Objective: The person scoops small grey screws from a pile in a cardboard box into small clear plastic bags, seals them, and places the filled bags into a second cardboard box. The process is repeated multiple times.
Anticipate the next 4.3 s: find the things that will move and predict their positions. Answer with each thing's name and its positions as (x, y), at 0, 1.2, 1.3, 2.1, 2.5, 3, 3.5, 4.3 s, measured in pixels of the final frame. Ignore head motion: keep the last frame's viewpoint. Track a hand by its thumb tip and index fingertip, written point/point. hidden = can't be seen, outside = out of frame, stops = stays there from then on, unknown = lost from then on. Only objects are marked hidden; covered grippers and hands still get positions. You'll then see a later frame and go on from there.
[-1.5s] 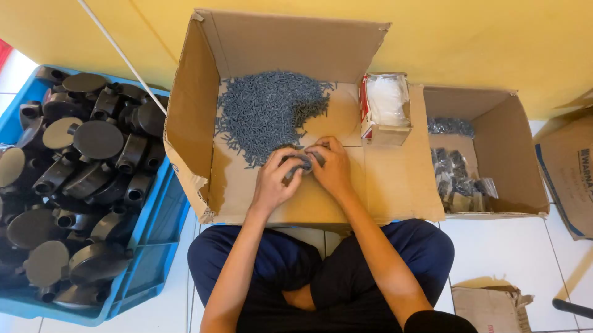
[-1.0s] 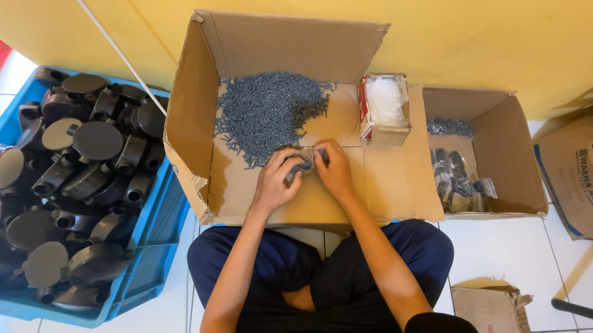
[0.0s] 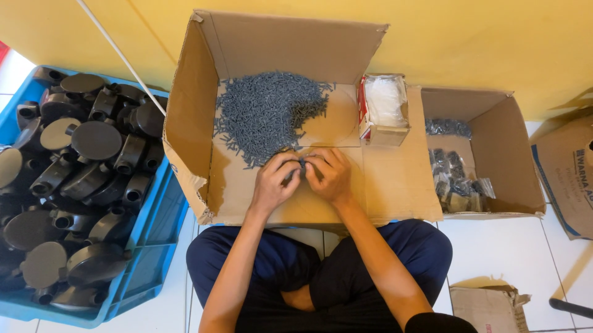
right hand: (306, 162)/(305, 161) (314, 159)/(320, 170) (315, 157)/(318, 168) (317, 159)/(317, 167) (314, 159)/(312, 166) (309, 161)/(310, 167) (313, 153)/(309, 131) (304, 154)/(301, 151)

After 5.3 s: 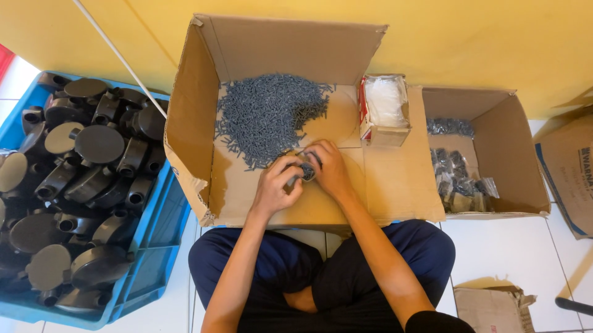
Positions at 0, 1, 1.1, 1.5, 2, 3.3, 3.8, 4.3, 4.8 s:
left hand: (300, 179)/(302, 177) (293, 172)/(300, 171) (293, 172)/(300, 170) (293, 170)/(300, 167) (296, 169)/(300, 168) (299, 180)/(297, 183) (300, 180)/(297, 181) (298, 179)/(296, 179) (305, 180)/(297, 162)
right hand: (308, 154)/(305, 152) (306, 170)/(300, 165) (304, 170)/(300, 166) (298, 170)/(297, 164) (299, 171)/(301, 169) (312, 154)/(305, 143) (300, 153)/(297, 150) (300, 152)/(298, 153) (319, 144)/(317, 135)

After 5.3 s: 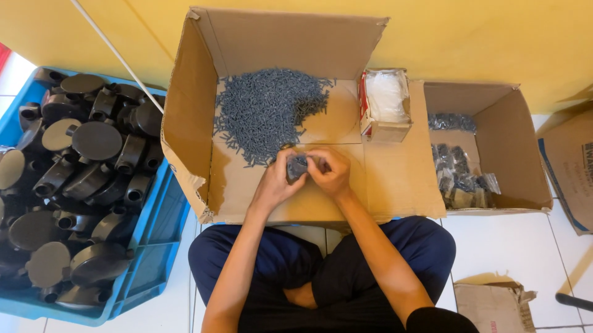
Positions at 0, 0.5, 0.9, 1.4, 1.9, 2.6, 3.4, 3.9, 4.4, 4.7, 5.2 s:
small clear plastic bag of grey screws: (296, 166) (295, 169) (295, 170) (299, 167) (305, 158) (321, 165) (332, 187) (333, 187) (327, 196) (327, 193) (322, 202)
left hand: (305, 177)/(295, 154) (307, 178)/(297, 154) (305, 179)/(295, 154) (303, 179)/(296, 153) (287, 164)/(293, 152) (312, 175)/(310, 168) (317, 195)/(319, 195) (317, 199)/(317, 199) (313, 201)/(313, 203) (310, 201)/(309, 203) (318, 205)/(313, 188)
right hand: (308, 157)/(308, 153) (306, 167)/(300, 161) (301, 166)/(297, 165) (301, 167)/(305, 153) (301, 165)/(309, 136) (322, 156)/(325, 147) (326, 215)/(319, 170) (332, 207)/(327, 181) (335, 192)/(330, 181) (338, 180)/(335, 172) (329, 188)/(318, 187)

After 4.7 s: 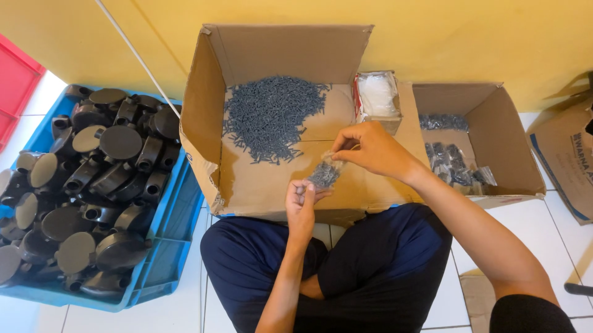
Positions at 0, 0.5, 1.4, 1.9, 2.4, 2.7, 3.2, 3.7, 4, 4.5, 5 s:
small clear plastic bag of grey screws: (324, 174) (321, 180) (317, 180) (316, 180) (320, 180) (318, 176) (318, 174) (318, 180) (307, 173) (310, 167) (313, 178)
left hand: (311, 186)/(310, 187) (317, 187)/(312, 173) (312, 186)/(302, 182) (309, 188)/(301, 183) (311, 189)/(303, 184) (308, 188)/(300, 183) (306, 188)/(295, 181) (314, 192)/(305, 188) (301, 188)/(296, 190) (307, 182)/(299, 183) (313, 184)/(309, 179)
right hand: (333, 157)/(329, 151) (324, 163)/(315, 163) (342, 162)/(338, 161) (328, 178)/(322, 166) (340, 159)/(335, 154) (329, 171)/(322, 131) (350, 147)/(344, 138) (325, 153)/(325, 150) (352, 121)/(338, 110) (314, 191)/(316, 171) (313, 192)/(323, 172)

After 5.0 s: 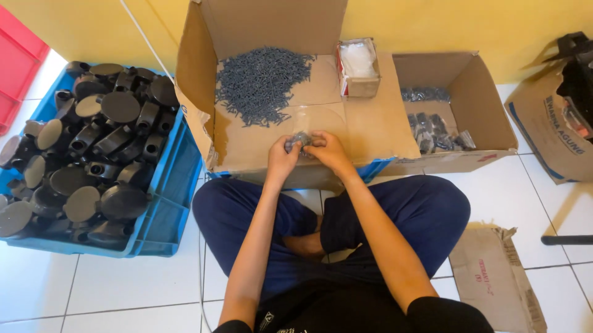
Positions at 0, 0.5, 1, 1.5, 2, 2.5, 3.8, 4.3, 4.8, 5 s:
small clear plastic bag of grey screws: (301, 137) (307, 130) (304, 124) (305, 120) (305, 119) (304, 125) (303, 121) (300, 122) (304, 116) (307, 115)
left hand: (301, 142)/(298, 138) (301, 138)/(294, 120) (301, 136)/(302, 122) (304, 137)/(301, 122) (303, 136)/(300, 121) (300, 129)/(286, 115) (295, 115)/(296, 111) (308, 128)/(302, 116) (307, 129)/(301, 118) (307, 129)/(304, 121)
right hand: (302, 149)/(311, 133) (310, 146)/(313, 125) (312, 146)/(306, 133) (312, 142)/(307, 128) (310, 138)/(308, 122) (316, 122)/(318, 111) (305, 119)/(304, 111) (306, 115)/(305, 108) (314, 102)/(314, 100) (312, 93)/(309, 94)

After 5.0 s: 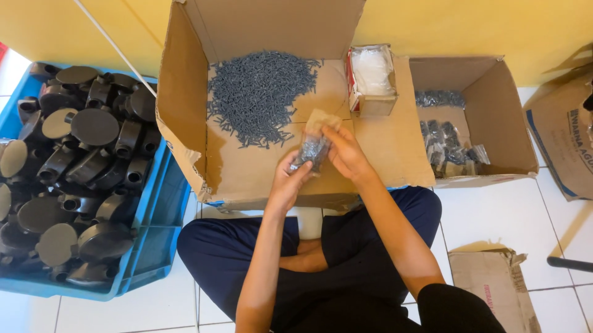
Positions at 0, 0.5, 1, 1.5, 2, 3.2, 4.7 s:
small clear plastic bag of grey screws: (313, 146) (306, 163) (304, 164) (309, 163) (309, 163) (323, 165) (451, 102)
left hand: (313, 161)/(309, 149) (311, 165)/(309, 157) (317, 161)/(314, 151) (326, 154)/(323, 143) (325, 151)/(323, 146) (311, 161)/(325, 157) (442, 106)/(434, 103)
right hand: (320, 124)/(316, 124) (311, 154)/(298, 141) (310, 164)/(299, 140) (316, 163)/(306, 147) (315, 190)/(300, 149) (334, 196)/(314, 183) (461, 103)/(472, 100)

